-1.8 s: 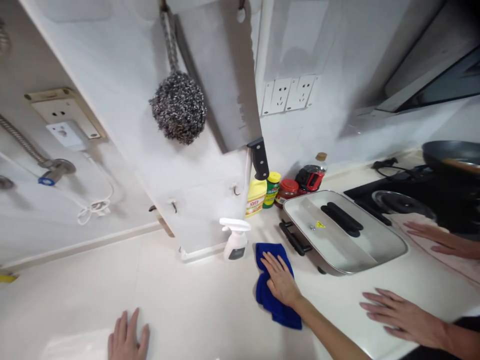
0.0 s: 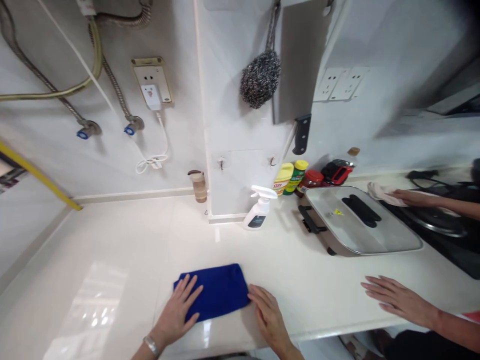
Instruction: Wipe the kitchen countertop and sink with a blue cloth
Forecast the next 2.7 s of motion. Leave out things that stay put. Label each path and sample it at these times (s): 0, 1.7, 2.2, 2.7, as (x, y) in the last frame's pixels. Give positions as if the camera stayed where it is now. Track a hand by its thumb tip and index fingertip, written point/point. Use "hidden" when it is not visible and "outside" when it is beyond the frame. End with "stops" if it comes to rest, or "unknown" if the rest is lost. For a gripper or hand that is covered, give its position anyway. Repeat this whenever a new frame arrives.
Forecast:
blue cloth: (212, 291) (167, 216) (165, 209) (169, 245)
left hand: (193, 309)/(201, 286) (186, 212)/(184, 202) (184, 207)/(184, 198) (190, 252)/(191, 236)

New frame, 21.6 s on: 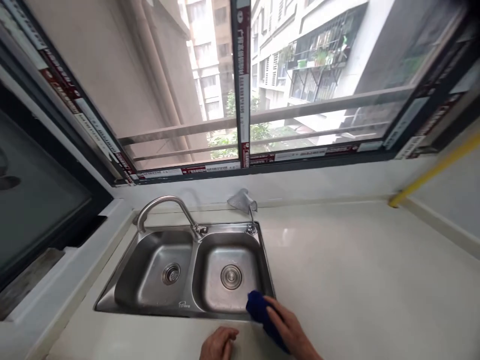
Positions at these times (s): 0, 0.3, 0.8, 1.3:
blue cloth: (265, 318) (369, 337) (316, 331) outside
left hand: (229, 342)/(238, 336) (233, 328)/(242, 325) (250, 328)/(259, 331) (298, 287)/(300, 275)
right hand: (268, 309)/(261, 301) (377, 343)/(365, 316) (301, 320)/(321, 309) outside

